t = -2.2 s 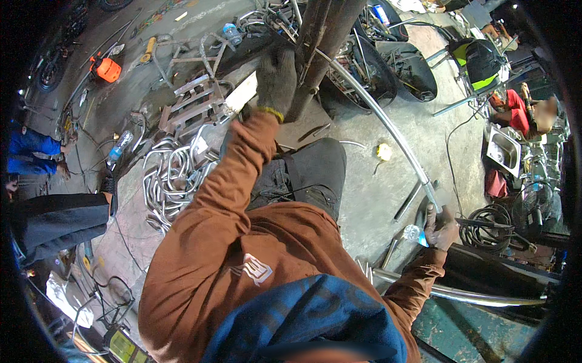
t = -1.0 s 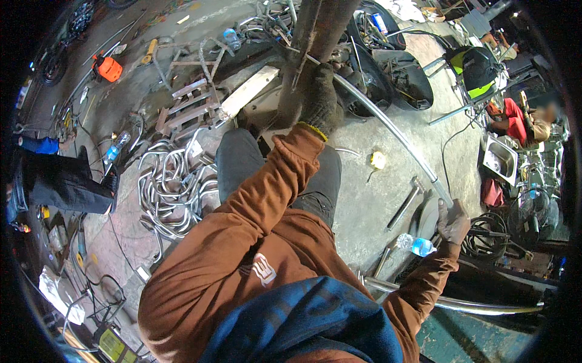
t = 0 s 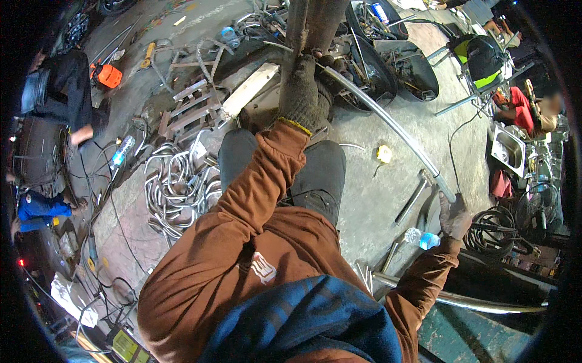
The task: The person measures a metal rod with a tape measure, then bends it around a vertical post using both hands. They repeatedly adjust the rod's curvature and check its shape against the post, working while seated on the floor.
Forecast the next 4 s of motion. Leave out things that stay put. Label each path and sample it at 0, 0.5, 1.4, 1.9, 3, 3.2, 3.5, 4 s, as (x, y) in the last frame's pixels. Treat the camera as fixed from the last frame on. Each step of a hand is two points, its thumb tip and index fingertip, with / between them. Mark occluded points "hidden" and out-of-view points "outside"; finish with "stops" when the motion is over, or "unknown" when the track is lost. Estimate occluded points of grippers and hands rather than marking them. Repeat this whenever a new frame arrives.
thin curved steel rod: (316, 64) (307, 57) (309, 59) (320, 67) (311, 58) (310, 57) stops
long shiny metal pipe: (400, 132) (405, 129) (393, 148) (401, 136) (399, 137) (402, 124) (379, 150) (397, 121)
left hand: (310, 58)/(308, 47) (318, 58)/(329, 59) (327, 70)/(338, 73) (307, 56)/(314, 54) (266, 36)/(273, 34) (251, 35)/(260, 31) (260, 34)/(263, 32) (246, 37)/(250, 32)
right hand: (446, 193)/(454, 202) (452, 193)/(462, 200) (431, 228)/(438, 236) (447, 209)/(455, 211) (441, 211)/(450, 217) (450, 192)/(459, 198) (410, 234)/(419, 242) (442, 193)/(452, 200)

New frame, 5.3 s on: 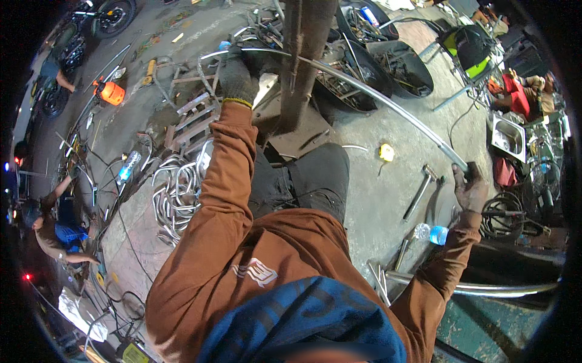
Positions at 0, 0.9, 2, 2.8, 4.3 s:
thin curved steel rod: (304, 60) (280, 52) (265, 50) (253, 49) (240, 48)
long shiny metal pipe: (400, 111) (393, 124) (394, 118) (398, 127) (394, 118)
left hand: (238, 46)/(244, 42) (220, 47)/(228, 44) (213, 49)/(218, 45) (230, 46)/(235, 44) (223, 45)/(228, 40)
right hand: (455, 169)/(465, 175) (444, 191)/(451, 197) (448, 185)/(455, 187) (447, 190)/(453, 190) (447, 181)/(454, 178)

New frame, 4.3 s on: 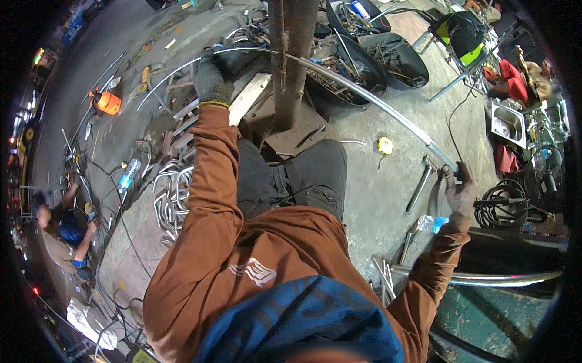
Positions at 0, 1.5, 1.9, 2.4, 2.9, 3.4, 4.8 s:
thin curved steel rod: (227, 50) (205, 57) (199, 59) (206, 57) (198, 57) (193, 64) (199, 57)
long shiny metal pipe: (389, 110) (394, 114) (392, 130) (393, 119) (378, 130) (389, 107) (380, 126)
left hand: (212, 49)/(217, 43) (202, 60)/(202, 60) (205, 63)/(196, 64) (201, 67)/(197, 64) (204, 58)/(199, 60) (198, 66)/(192, 69) (192, 61)/(198, 60)
right hand: (446, 171)/(454, 167) (447, 176)/(455, 173) (446, 186)/(455, 186) (447, 183)/(455, 182) (430, 205)/(439, 206) (450, 167)/(458, 167) (430, 201)/(437, 208)

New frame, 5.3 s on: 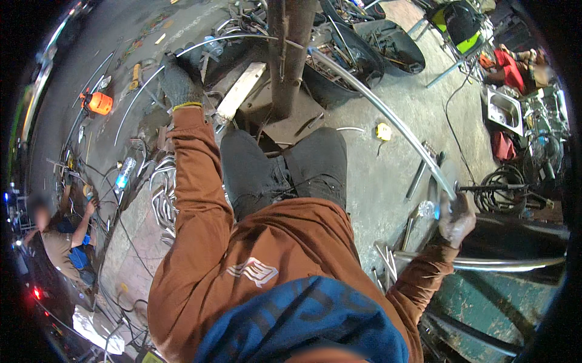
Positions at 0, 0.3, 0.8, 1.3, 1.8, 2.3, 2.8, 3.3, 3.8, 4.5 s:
thin curved steel rod: (196, 45) (191, 53) (122, 108) (133, 106) (167, 125) (218, 101) (258, 82) (287, 85) (295, 152) (314, 146)
long shiny metal pipe: (393, 118) (396, 142) (357, 164) (353, 154) (345, 136) stops
thin curved steel rod: (350, 129) (350, 129) (350, 129) (350, 129) (350, 129) (350, 129) (350, 129) (350, 129) (350, 129) (312, 144)
left hand: (171, 54)/(180, 49) (159, 79)/(164, 72) (102, 133)/(104, 124) (115, 154)/(115, 137) (112, 169)/(113, 147) (180, 182)/(185, 168) (186, 169)/(187, 160) (228, 132)/(228, 127) (251, 191)/(250, 188) (288, 182)/(281, 179)
right hand: (442, 198)/(448, 201) (408, 200)/(409, 206) (358, 210)/(367, 214) (332, 113)/(329, 97) (288, 40)/(281, 46) (335, 64)/(326, 64) (360, 74)/(340, 73) (362, 105)/(358, 99) (357, 160)/(361, 155) (352, 144)/(347, 132)

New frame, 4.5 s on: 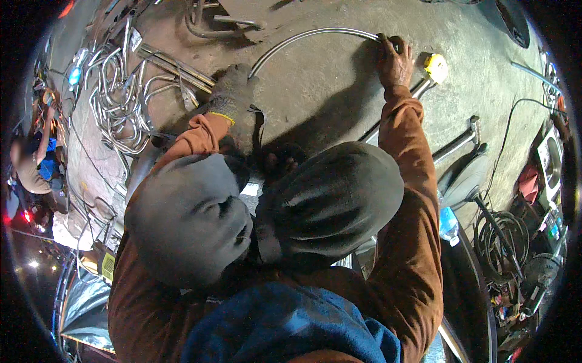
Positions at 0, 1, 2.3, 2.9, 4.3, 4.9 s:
thin curved steel rod: (314, 33) (300, 38) (333, 39) (331, 39) (299, 92) (298, 93)
thin curved steel rod: (312, 30) (300, 36) (337, 36) (334, 36) (325, 41) (325, 41)
left hand: (253, 77)/(245, 69) (219, 68)/(219, 60) (236, 69)/(229, 62) (231, 72)/(230, 64) (221, 95)/(220, 88) (232, 94)/(231, 86)
right hand: (380, 54)/(379, 35) (388, 87)/(387, 75) (402, 100)/(402, 95) (400, 103)/(404, 95) (369, 109)/(371, 108) (362, 110)/(368, 110)

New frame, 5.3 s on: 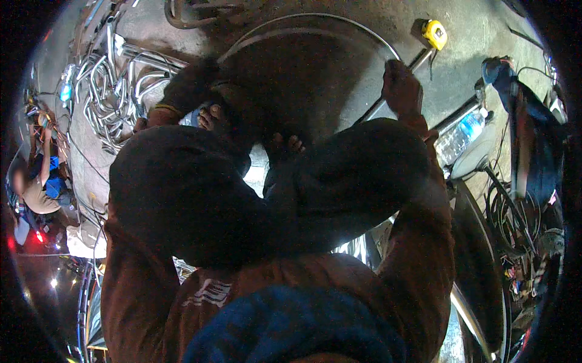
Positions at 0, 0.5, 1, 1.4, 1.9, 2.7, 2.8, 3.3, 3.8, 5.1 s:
thin curved steel rod: (305, 31) (305, 13) (318, 18) (319, 16) (314, 13) (309, 11) (319, 15) (321, 12) (309, 12) (320, 12)
thin curved steel rod: (311, 14) (311, 14) (323, 16) (324, 16) (318, 17) (323, 9) (333, 15) (326, 14) (306, 12) (325, 13)
left hand: (220, 68)/(217, 60) (221, 59)/(219, 49) (224, 62)/(220, 50) (252, 97)/(250, 84) (246, 110)/(243, 98) (216, 65)/(212, 58) (219, 57)/(216, 50) (216, 59)/(213, 52) (221, 62)/(217, 52) (220, 56)/(214, 54)
right hand: (382, 68)/(386, 68) (387, 45)/(388, 38) (401, 67)/(404, 57) (401, 71)/(406, 56) (398, 62)/(404, 54) (385, 68)/(386, 58) (386, 65)/(389, 58) (395, 69)/(396, 67) (400, 69)/(403, 59) (402, 78)/(403, 74)

